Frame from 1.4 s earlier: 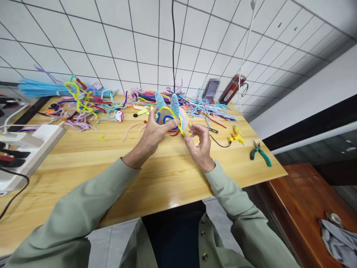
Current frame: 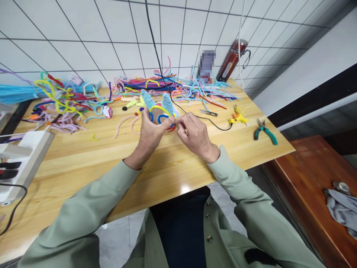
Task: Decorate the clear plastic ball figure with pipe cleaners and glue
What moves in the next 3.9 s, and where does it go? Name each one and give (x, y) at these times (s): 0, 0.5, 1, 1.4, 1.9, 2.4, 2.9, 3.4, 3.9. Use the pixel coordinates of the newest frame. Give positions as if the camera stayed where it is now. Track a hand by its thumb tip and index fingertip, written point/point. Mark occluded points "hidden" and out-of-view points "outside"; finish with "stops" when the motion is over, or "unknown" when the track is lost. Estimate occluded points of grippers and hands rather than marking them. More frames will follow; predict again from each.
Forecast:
pipe-cleaner-wrapped plastic ball figure: (160, 115) (160, 116) (152, 110) (151, 101) (158, 74) (158, 49) (142, 42) (152, 49) (168, 52)
teal-handled needle-nose pliers: (263, 130) (263, 130) (263, 130) (263, 130) (262, 129) (310, 128) (209, 109) (192, 95) (197, 94)
left hand: (172, 118)/(157, 109) (172, 121)/(154, 110) (163, 111)/(145, 106) (166, 113)/(141, 100) (175, 89)/(138, 58) (175, 56)/(146, 46) (163, 51)/(129, 54) (178, 67)/(144, 58) (193, 71)/(168, 65)
right hand: (180, 124)/(174, 125) (179, 124)/(173, 126) (175, 125)/(180, 116) (223, 126)/(227, 120) (254, 129)/(267, 133) (265, 121)/(262, 119) (199, 127)/(199, 109) (184, 115)/(194, 82) (186, 112)/(205, 76)

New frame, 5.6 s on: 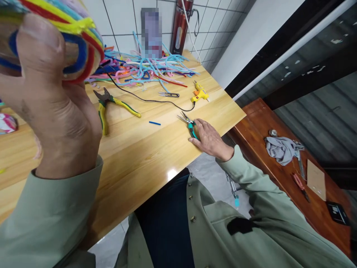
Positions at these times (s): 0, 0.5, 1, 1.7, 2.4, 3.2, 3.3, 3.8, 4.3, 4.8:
pipe-cleaner-wrapped plastic ball figure: hidden hidden (29, 15) (43, 26) (68, 32) (75, 44) (76, 44) (90, 54) (90, 50) (114, 58)
teal-handled needle-nose pliers: (190, 124) (189, 132) (205, 101) (144, 91) (136, 87) (135, 87) (138, 89) (144, 94) (184, 86) (222, 103)
right hand: (187, 140)/(191, 122) (201, 123)/(210, 129) (211, 128)/(206, 130) (143, 114)/(142, 108) (136, 110)/(134, 102) (127, 115)/(138, 75) (129, 112)/(133, 81) (146, 106)/(142, 96) (172, 106)/(170, 91) (213, 107)/(226, 107)

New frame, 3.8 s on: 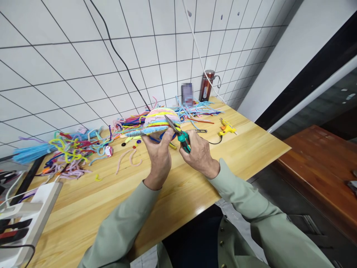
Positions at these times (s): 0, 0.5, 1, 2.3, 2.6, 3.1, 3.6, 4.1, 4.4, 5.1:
pipe-cleaner-wrapped plastic ball figure: (161, 122) (162, 122) (171, 123) (177, 129) (178, 130) (187, 129) (196, 126) (193, 127) (193, 127) (192, 131)
teal-handled needle-nose pliers: (182, 136) (210, 130) (253, 136) (247, 140) stops
left hand: (171, 128)/(154, 125) (169, 124)/(156, 116) (172, 126)/(167, 117) unknown
right hand: (182, 143)/(180, 136) (201, 143)/(200, 132) (243, 140)/(259, 140) (188, 149)/(184, 136) (188, 148)/(184, 135) (197, 140)/(199, 124) (210, 130)/(206, 123) (206, 136)/(206, 122) (203, 140)/(206, 120) (215, 139)/(206, 126)

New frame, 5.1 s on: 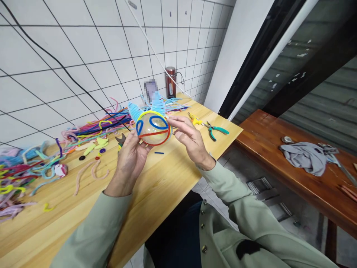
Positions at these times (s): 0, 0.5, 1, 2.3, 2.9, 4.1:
pipe-cleaner-wrapped plastic ball figure: (153, 128) (155, 128) (149, 134) stops
left hand: (142, 130)/(140, 131) (141, 132)/(143, 130) (151, 134)/(142, 132) (158, 137)/(144, 135) (154, 135)/(139, 133) (159, 137)/(140, 133)
right hand: (174, 133)/(164, 122) (171, 138)/(166, 124) (162, 151)/(154, 139) (161, 138)/(164, 131) (161, 141)/(163, 143) (164, 138)/(168, 143)

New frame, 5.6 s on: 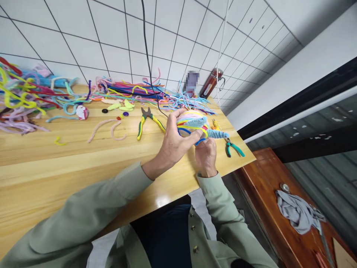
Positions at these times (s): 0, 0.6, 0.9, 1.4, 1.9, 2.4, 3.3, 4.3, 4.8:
pipe-cleaner-wrapped plastic ball figure: (193, 127) (196, 127) (197, 127) (199, 129) (200, 128) (196, 128) (151, 128) (149, 142) (146, 142)
left hand: (200, 131)/(186, 113) (195, 130)/(190, 113) (194, 129)/(191, 113) (190, 131)/(192, 113) (191, 127)/(193, 112) (188, 128)/(189, 112) (143, 124)/(141, 121) (153, 145)/(145, 130) unknown
right hand: (202, 138)/(204, 143) (205, 137)/(205, 137) (205, 137)/(205, 139) (208, 138)/(208, 143) (208, 138)/(208, 139) (205, 138)/(207, 140) (163, 129)/(164, 132) (182, 146)/(182, 149) unknown

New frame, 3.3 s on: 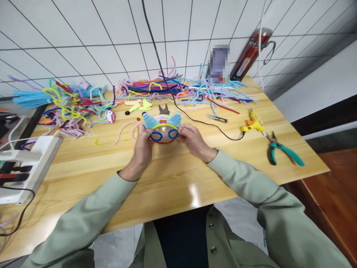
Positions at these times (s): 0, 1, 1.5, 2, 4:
pipe-cleaner-wrapped plastic ball figure: (164, 130) (161, 146) (158, 146) (155, 146) (153, 140)
yellow hot glue gun: (255, 124) (255, 124) (253, 112) (251, 101) hidden
left hand: (155, 127)/(154, 123) (164, 151)/(157, 133) unknown
right hand: (178, 131)/(179, 133) (198, 152)/(199, 154) unknown

